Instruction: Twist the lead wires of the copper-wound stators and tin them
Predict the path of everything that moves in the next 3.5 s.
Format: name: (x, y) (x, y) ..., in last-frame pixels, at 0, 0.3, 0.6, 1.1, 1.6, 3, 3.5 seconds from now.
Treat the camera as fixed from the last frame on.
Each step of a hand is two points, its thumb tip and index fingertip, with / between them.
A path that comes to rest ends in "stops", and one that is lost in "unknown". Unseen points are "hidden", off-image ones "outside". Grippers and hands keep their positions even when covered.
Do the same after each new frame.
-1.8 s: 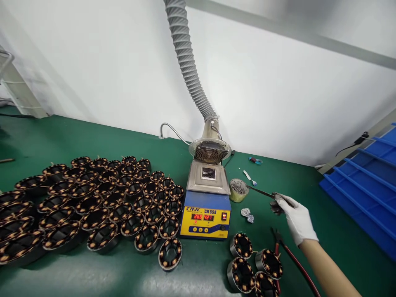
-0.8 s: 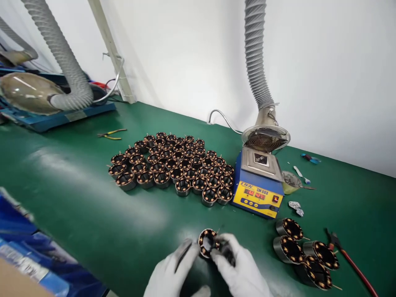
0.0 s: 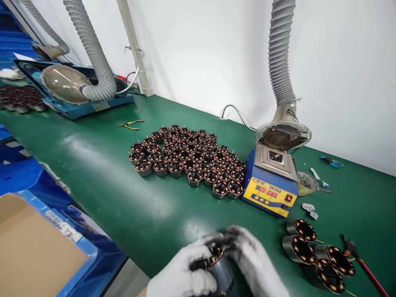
copper-wound stator: (217, 268) (215, 253) (216, 257) (220, 257) (221, 259) (210, 257) (211, 258)
left hand: (222, 280)/(224, 266) (210, 279)/(215, 231) (204, 230)/(210, 236) (203, 225)/(208, 230) (211, 231)/(210, 232) (210, 237)/(206, 225) (200, 226)/(202, 218)
right hand: (244, 242)/(234, 232) (220, 248)/(210, 239) (223, 248)/(207, 243) (229, 241)/(207, 247) (228, 241)/(207, 252) (199, 264)/(210, 240) (199, 265)/(211, 240)

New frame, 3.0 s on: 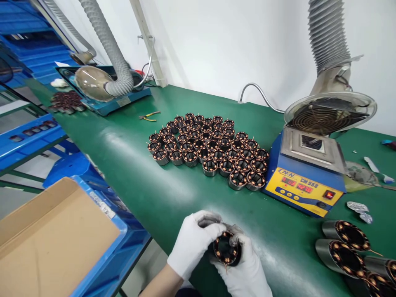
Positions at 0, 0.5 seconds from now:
left hand: (226, 229)/(222, 217) (215, 218)/(217, 209)

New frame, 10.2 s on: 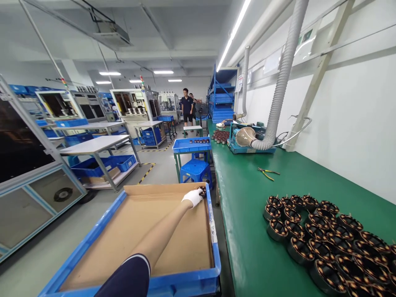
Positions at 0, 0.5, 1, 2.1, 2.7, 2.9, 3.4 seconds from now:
copper-wound stator: (278, 231) (278, 231) outside hidden hidden hidden hidden
left hand: (206, 196)/(203, 192) (274, 260)/(276, 234) outside unknown

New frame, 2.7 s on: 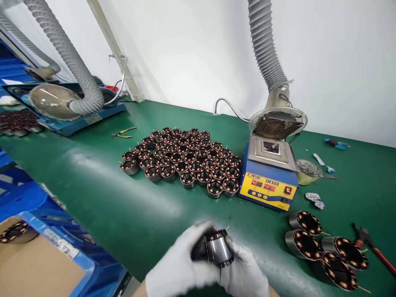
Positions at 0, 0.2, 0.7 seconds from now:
left hand: (209, 253)/(208, 220) (222, 255)/(222, 231) (214, 222)/(212, 219)

